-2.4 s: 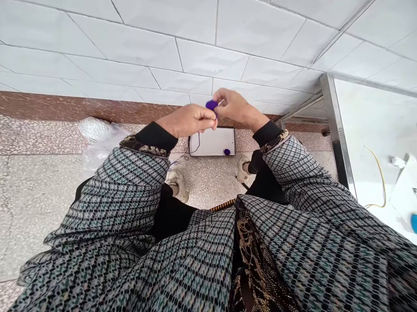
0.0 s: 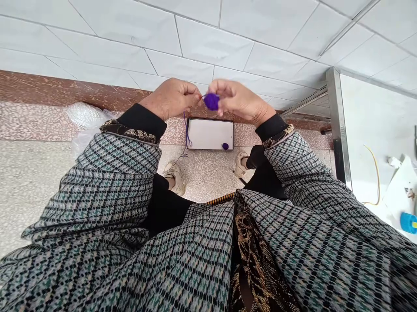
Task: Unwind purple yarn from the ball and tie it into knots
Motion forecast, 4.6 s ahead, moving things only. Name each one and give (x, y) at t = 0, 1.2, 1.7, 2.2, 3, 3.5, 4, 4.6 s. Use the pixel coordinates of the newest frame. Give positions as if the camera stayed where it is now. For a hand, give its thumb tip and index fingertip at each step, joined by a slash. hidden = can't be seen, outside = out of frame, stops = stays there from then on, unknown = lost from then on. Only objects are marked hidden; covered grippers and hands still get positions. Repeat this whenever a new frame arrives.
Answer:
purple yarn ball: (211, 101) (265, 34) (280, 29) (207, 87) (210, 86) (208, 100) (203, 114) (206, 87)
left hand: (200, 102)/(199, 108) (204, 113)/(191, 121) unknown
right hand: (211, 108)/(212, 95) (263, 38)/(252, 44) (227, 51)/(230, 48) (205, 84)/(207, 79) (208, 88)/(212, 79) (205, 100)/(208, 92) (201, 113)/(206, 101) (205, 92)/(207, 83)

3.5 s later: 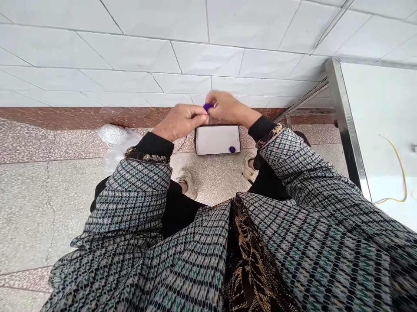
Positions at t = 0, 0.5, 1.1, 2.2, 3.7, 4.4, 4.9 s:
purple yarn ball: (208, 107) (204, 122) (204, 96) (207, 94) (233, 51) (226, 48) (204, 86)
right hand: (205, 108)/(208, 100) (203, 120)/(206, 109) (203, 101)/(204, 93) (208, 99)/(204, 88) (224, 50)/(226, 52) (217, 51)/(221, 52) (202, 86)/(207, 84)

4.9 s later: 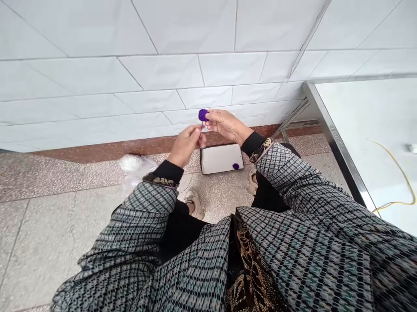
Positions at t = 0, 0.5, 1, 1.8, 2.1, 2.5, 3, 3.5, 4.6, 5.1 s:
purple yarn ball: (203, 115) (199, 121) (200, 116) (196, 131) (207, 138) (203, 120) (202, 116) (207, 117) (202, 121) (202, 125)
left hand: (202, 128)/(206, 129) (200, 138)/(199, 143) (202, 143)/(201, 148) (193, 137)/(194, 142) (203, 144)/(203, 149) (207, 146)/(206, 152) (208, 148)/(207, 154) (196, 142)/(195, 147) (205, 144)/(204, 150) (200, 141)/(200, 147)
right hand: (201, 116)/(205, 113) (200, 129)/(198, 123) (196, 125)/(196, 118) (196, 137)/(194, 129) (208, 143)/(204, 136) (202, 126)/(204, 120) (201, 123)/(201, 115) (200, 119)/(205, 113) (200, 126)/(202, 117) (200, 130)/(199, 122)

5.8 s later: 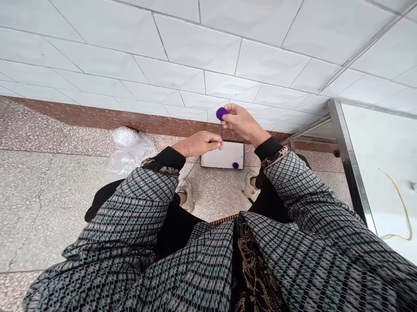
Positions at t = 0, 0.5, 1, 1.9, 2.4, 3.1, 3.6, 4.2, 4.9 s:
purple yarn ball: (222, 114) (221, 111) (218, 119) (221, 129) (223, 115) (274, 79) (260, 85) (219, 117) (222, 112)
left hand: (222, 145)/(219, 151) (211, 129)/(211, 135) (209, 128)/(208, 133) (219, 139)/(217, 145) (223, 141)/(218, 147) unknown
right hand: (218, 118)/(223, 111) (216, 117)/(221, 109) (215, 124)/(218, 115) (218, 134)/(220, 126) (216, 121)/(223, 113) (277, 64)/(270, 89) (247, 77)/(243, 89) (216, 118)/(215, 113) (215, 119)/(219, 111)

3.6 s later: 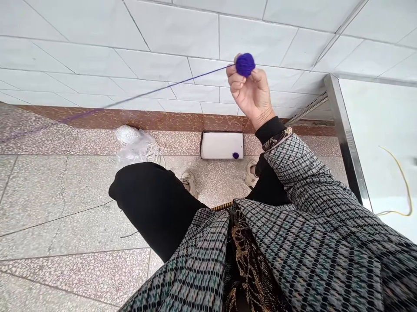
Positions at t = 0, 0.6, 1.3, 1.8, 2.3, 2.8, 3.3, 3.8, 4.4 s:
purple yarn ball: (245, 65) (208, 104) (211, 100) (212, 99) (215, 98) (214, 115) (214, 109) (244, 82) (212, 102)
right hand: (230, 57)/(229, 71) (204, 105)/(203, 101) (204, 107)/(208, 99) (208, 108)/(209, 100) (210, 105)/(215, 99) (212, 121)/(213, 112) (211, 116)/(214, 106) (232, 75)/(232, 79) (209, 106)/(212, 101)

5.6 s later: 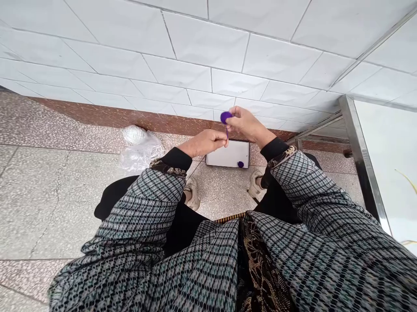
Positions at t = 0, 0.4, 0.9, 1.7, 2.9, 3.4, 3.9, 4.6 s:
purple yarn ball: (226, 118) (224, 120) (227, 115) (230, 115) (274, 80) (238, 105) (238, 114) (228, 108)
left hand: (224, 142)/(222, 147) (215, 131)/(214, 137) (216, 130)/(214, 136) (228, 144)/(223, 150) unknown
right hand: (223, 124)/(228, 115) (222, 126)/(223, 116) (222, 125)/(224, 115) (223, 122)/(229, 115) (270, 70)/(265, 81) (236, 107)/(235, 99) (234, 118)/(238, 112) (222, 115)/(224, 108)

